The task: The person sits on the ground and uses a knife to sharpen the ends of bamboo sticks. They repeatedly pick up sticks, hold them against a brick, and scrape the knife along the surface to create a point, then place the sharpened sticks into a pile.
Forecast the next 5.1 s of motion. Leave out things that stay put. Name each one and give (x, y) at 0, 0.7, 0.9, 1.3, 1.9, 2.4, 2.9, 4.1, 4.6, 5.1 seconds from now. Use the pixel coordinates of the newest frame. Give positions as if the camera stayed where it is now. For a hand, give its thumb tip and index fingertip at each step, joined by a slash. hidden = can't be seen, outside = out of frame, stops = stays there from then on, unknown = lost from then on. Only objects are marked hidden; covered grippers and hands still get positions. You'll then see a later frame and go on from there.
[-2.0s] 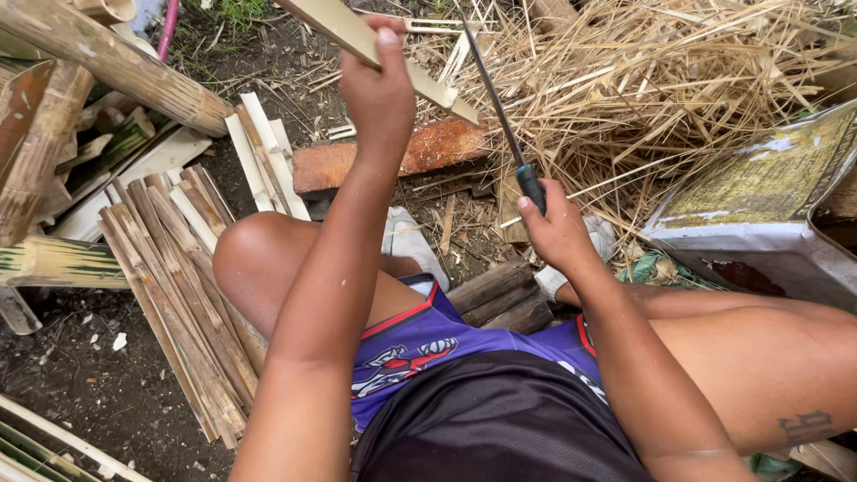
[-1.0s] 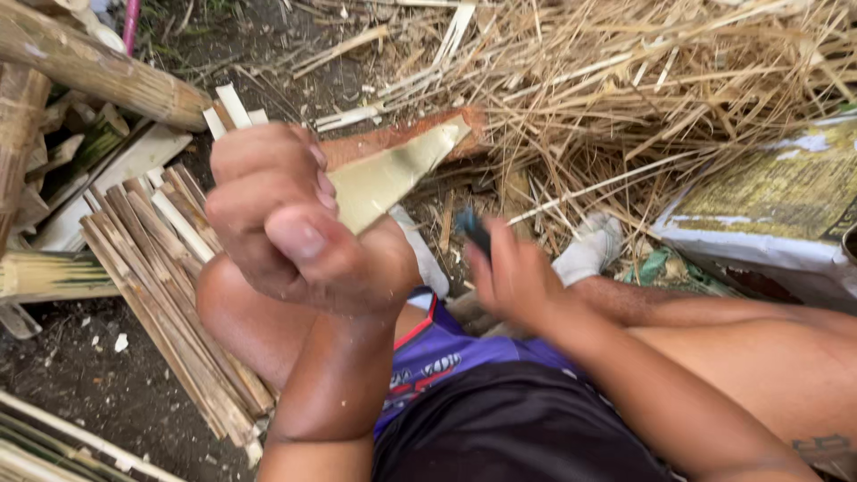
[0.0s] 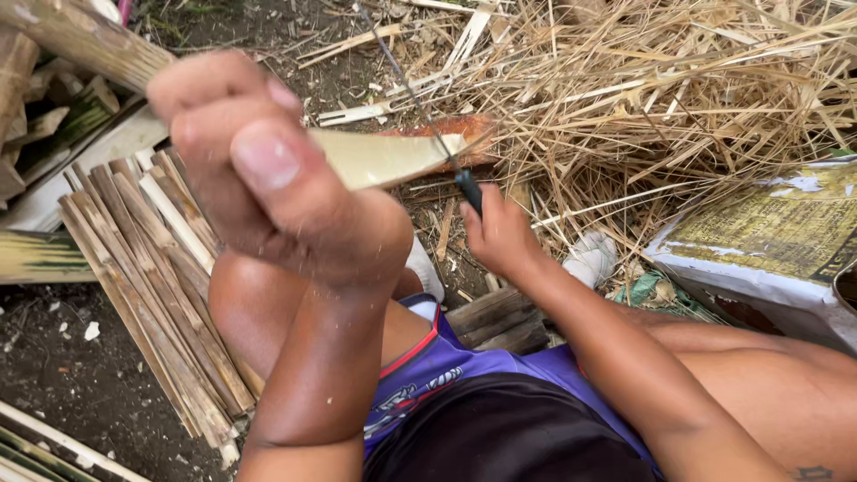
knife with black and blue handle: (435, 134) (477, 146) (457, 142) (421, 202) (443, 145) (448, 160) (460, 142) (456, 157) (453, 149) (460, 152)
pale split bamboo strip: (355, 158) (367, 132) (411, 134) (432, 135) (401, 136) (347, 148) (263, 110) (274, 167) (331, 130) (274, 137)
left hand: (274, 130)/(293, 133) (222, 120)/(257, 137) (286, 151)/(295, 153) (325, 158)/(327, 154) (283, 165)/(286, 174) (210, 164)/(235, 172) (30, 46)/(146, 57) (153, 135)/(269, 139) (143, 120)/(215, 111) (173, 117)/(202, 104)
right hand: (463, 213)/(475, 196) (493, 193)/(506, 191) (485, 220)/(495, 201) (456, 245)/(473, 214) (455, 205)/(471, 192) (476, 204)/(488, 196) (470, 210)/(480, 198) (476, 229)/(486, 225) (476, 235)/(483, 225) (476, 215)/(483, 208)

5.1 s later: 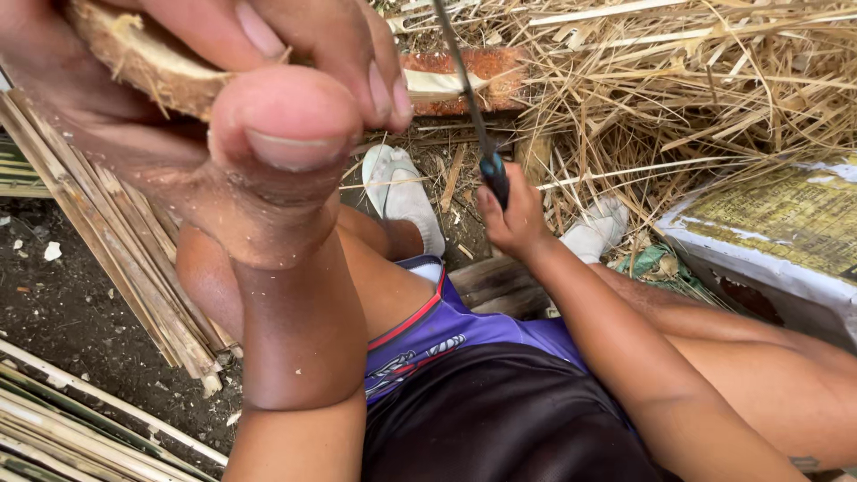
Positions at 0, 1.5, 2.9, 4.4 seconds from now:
knife with black and blue handle: (475, 114) (493, 111) (425, 169) (446, 103)
pale split bamboo strip: (288, 78) (393, 187) (465, 161) (422, 140)
left hand: (147, 33)/(189, 19) (435, 77)/(444, 94) (279, 202)/(313, 158) (274, 161)/(294, 155)
right hand: (486, 186)/(494, 178) (505, 175)/(513, 182) (473, 266)/(484, 237) (469, 216)/(482, 198)

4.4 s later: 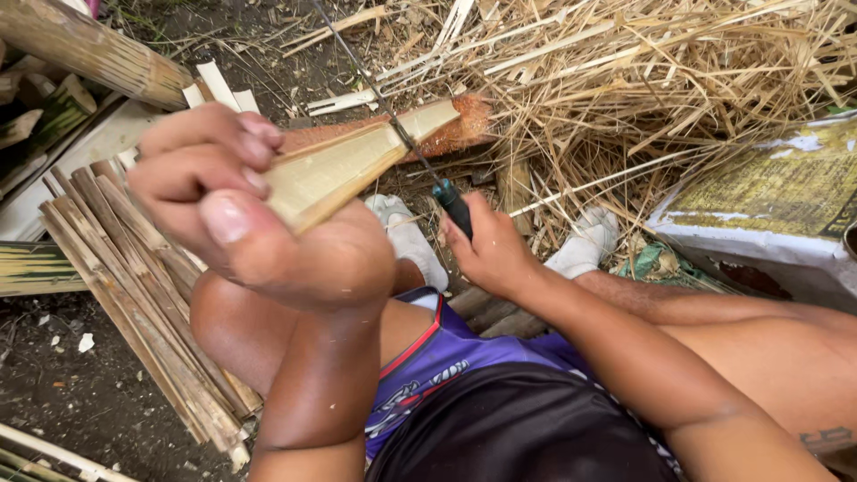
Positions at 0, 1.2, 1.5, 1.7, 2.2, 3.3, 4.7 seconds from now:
knife with black and blue handle: (406, 138) (408, 156) (420, 132) (451, 148) (421, 158) (475, 132) (403, 159)
pale split bamboo strip: (345, 163) (245, 137) (252, 147) (246, 141) (232, 129) (265, 139) hidden
left hand: (224, 190)/(249, 188) (33, 156)/(163, 140) outside/(130, 134) outside/(112, 106) (32, 98)/(202, 108) (151, 110)/(203, 95) (181, 187)/(124, 173)
right hand: (442, 233)/(452, 216) (454, 240)/(462, 218) (441, 196)/(448, 183) (474, 194)/(482, 189) (459, 222)/(473, 213) (488, 192)/(503, 194) (437, 218)/(448, 219)

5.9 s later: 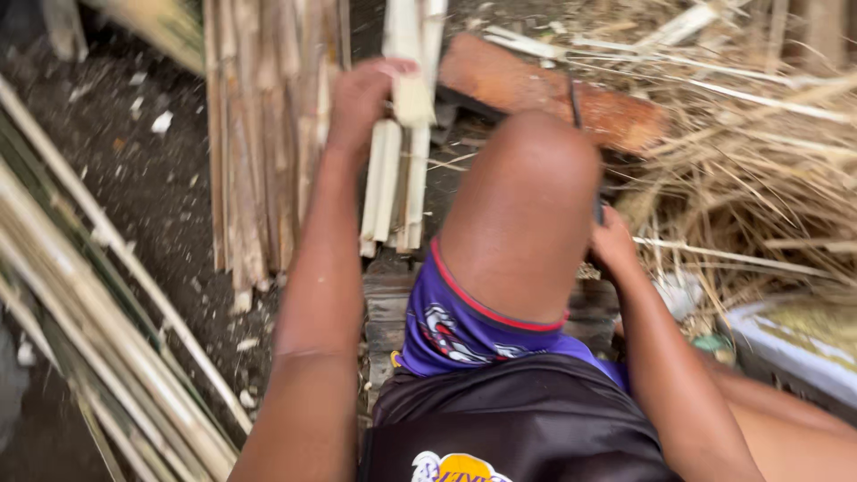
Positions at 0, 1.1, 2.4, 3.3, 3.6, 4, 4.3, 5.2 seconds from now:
knife with black and blue handle: (580, 127) (694, 196) (609, 160) (629, 130) (660, 148) (646, 178) (597, 113) (636, 133)
pale split bamboo strip: (408, 74) outside outside outside outside outside outside outside
left hand: (396, 68)/(414, 59) outside outside outside outside outside outside outside/(835, 119)
right hand: (582, 213)/(586, 211) (662, 287)/(677, 271) (626, 213)/(644, 198) (619, 192)/(631, 198) (643, 238)/(656, 219) (655, 253)/(677, 231) (637, 245)/(664, 224) (619, 187)/(634, 190)

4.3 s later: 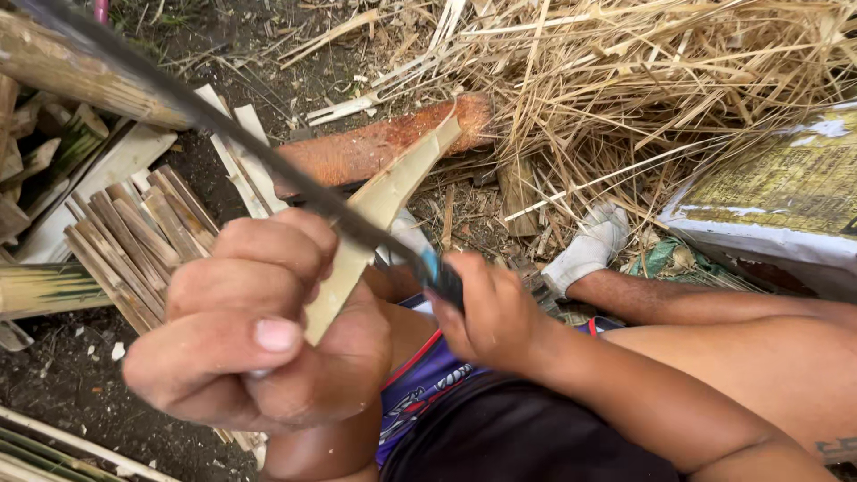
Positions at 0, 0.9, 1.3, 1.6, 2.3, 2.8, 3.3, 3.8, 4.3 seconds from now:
knife with black and blue handle: (321, 201) (440, 138) (460, 136) (458, 149) (464, 134) (412, 163) (483, 146) (412, 130) (441, 132)
pale split bamboo strip: (375, 208) (335, 215) (252, 189) (236, 162) (220, 193) (250, 239) (214, 244) (191, 238) (208, 216)
left hand: (257, 307)/(242, 308) (193, 347)/(183, 330) (34, 281)/(90, 248) outside/(86, 182) outside/(59, 209) outside/(157, 282) outside/(107, 254) (199, 298)/(192, 210) (97, 222)/(128, 171)
right hand: (436, 275)/(448, 242) (458, 189)/(474, 181) (481, 189)/(494, 183) (467, 203)/(478, 186) (471, 186)/(485, 183) (442, 251)/(453, 228) (495, 200)/(510, 195) (442, 223)/(452, 204) (461, 196)/(474, 182)

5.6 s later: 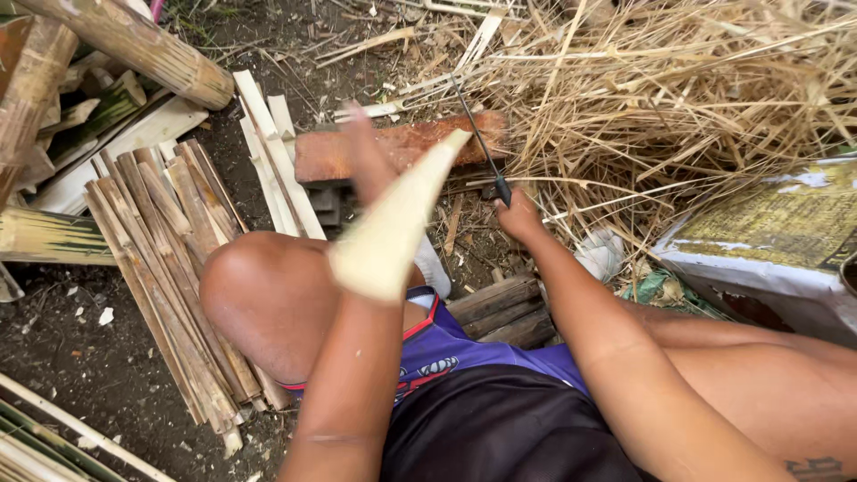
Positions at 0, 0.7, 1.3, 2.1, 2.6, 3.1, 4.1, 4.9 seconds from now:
knife with black and blue handle: (479, 141) (496, 149) (413, 174) (479, 182) (448, 126) (479, 142) (453, 133) (446, 142)
pale split bamboo strip: (402, 208) (379, 66) (349, 137) (296, 135) (302, 140) (288, 108) (281, 111) (292, 104)
left hand: (385, 100)/(422, 110) (404, 62)/(417, 56) (277, 107)/(308, 125) (229, 114)/(264, 135) (257, 125)/(289, 133) (217, 98)/(251, 85) (205, 105)/(258, 97) (265, 147)/(283, 92)
right hand: (496, 202)/(508, 202) (517, 217)/(535, 203) (451, 242)/(463, 215) (481, 204)/(491, 201) (455, 187)/(468, 180) (488, 201)/(503, 198) (474, 204)/(483, 198) (473, 224)/(483, 214)

